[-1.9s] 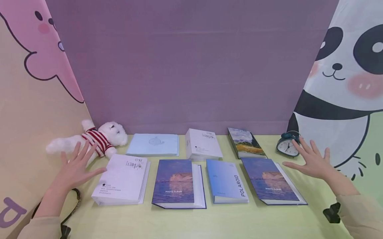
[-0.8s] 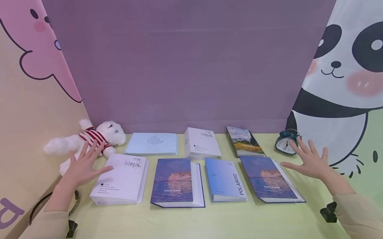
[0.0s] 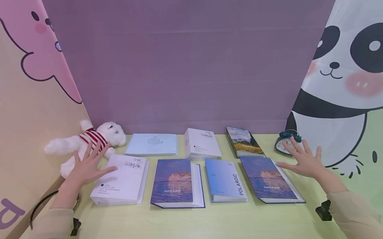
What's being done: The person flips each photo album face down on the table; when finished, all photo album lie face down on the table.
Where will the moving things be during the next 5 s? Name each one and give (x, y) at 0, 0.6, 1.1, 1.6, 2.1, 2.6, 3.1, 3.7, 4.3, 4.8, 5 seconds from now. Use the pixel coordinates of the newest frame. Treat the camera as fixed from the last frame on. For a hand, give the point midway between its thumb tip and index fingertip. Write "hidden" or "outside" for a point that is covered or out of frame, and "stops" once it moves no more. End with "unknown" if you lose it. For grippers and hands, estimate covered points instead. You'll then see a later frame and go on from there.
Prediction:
left hand: (123, 153) (125, 153) (132, 148) (154, 140) (186, 135) (214, 133) (228, 137) (237, 143) (240, 150) stops
right hand: (283, 151) (281, 151) (279, 147) (270, 144) (262, 143) (256, 142) (253, 142) (249, 146) (247, 149) stops

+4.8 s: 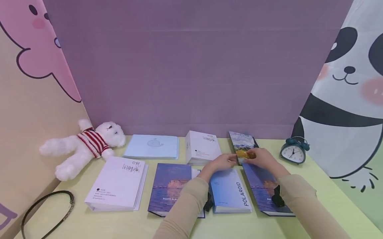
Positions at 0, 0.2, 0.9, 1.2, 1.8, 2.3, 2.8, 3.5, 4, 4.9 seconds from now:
landscape painting photo album: (245, 145) (245, 145) (241, 141) (239, 139) (243, 137) (246, 138) (248, 141) (245, 144) stops
left hand: (243, 157) (243, 156) (239, 151) (238, 148) (244, 146) (247, 151) (245, 158) stops
right hand: (250, 156) (250, 155) (249, 149) (249, 145) (253, 137) (257, 138) (262, 140) (268, 146) (264, 154) (264, 154)

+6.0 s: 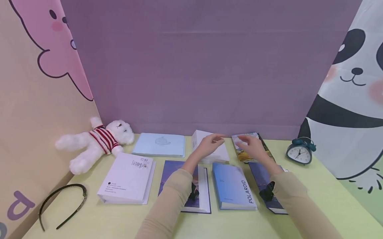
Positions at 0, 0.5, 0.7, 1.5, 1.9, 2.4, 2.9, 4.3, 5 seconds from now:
small white photo album: (211, 146) (211, 146) (211, 146) (209, 145) (209, 144) (208, 143) (209, 141) (207, 138) (209, 137)
left hand: (231, 137) (213, 139) (209, 141) (208, 153) (206, 148) (203, 143) (203, 139) (206, 136) (209, 140)
right hand: (243, 139) (228, 144) (227, 147) (226, 155) (225, 155) (220, 152) (216, 144) (215, 137) (220, 135)

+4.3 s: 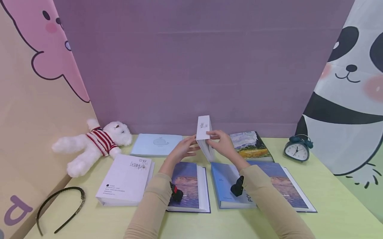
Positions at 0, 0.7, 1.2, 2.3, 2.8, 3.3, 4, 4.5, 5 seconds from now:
small white photo album: (205, 137) (207, 136) (212, 137) (206, 144) stops
left hand: (205, 136) (208, 139) (213, 144) (202, 151) (203, 152) (204, 152) (205, 152) (204, 147) (194, 137)
right hand: (213, 136) (218, 134) (228, 136) (227, 147) (228, 148) (228, 148) (229, 148) (228, 144) (214, 136)

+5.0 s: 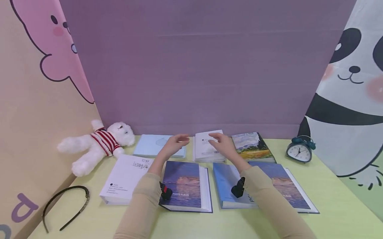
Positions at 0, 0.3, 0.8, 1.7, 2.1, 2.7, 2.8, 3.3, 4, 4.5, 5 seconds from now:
left hand: (196, 138) (186, 137) (166, 138) (151, 142) (149, 143) (148, 142) (149, 141) (149, 138) (147, 135) (145, 132) (145, 132)
right hand: (216, 137) (205, 136) (187, 137) (177, 148) (176, 151) (178, 150) (177, 150) (165, 148) (158, 147) (154, 141) (154, 137)

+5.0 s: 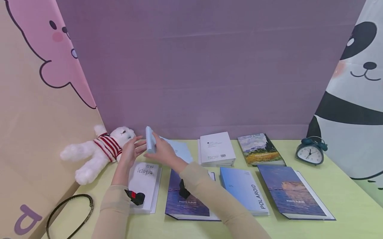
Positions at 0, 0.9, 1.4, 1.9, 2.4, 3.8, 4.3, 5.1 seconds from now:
pale blue whale photo album: (167, 146) (168, 144) (173, 138) (173, 131) (175, 139) (169, 150) stops
left hand: (149, 136) (168, 146) (173, 144) (171, 143) (173, 147) (175, 152) (177, 156) (173, 151)
right hand: (158, 142) (171, 130) (179, 122) (186, 120) (193, 127) (195, 151) (193, 157) (192, 150)

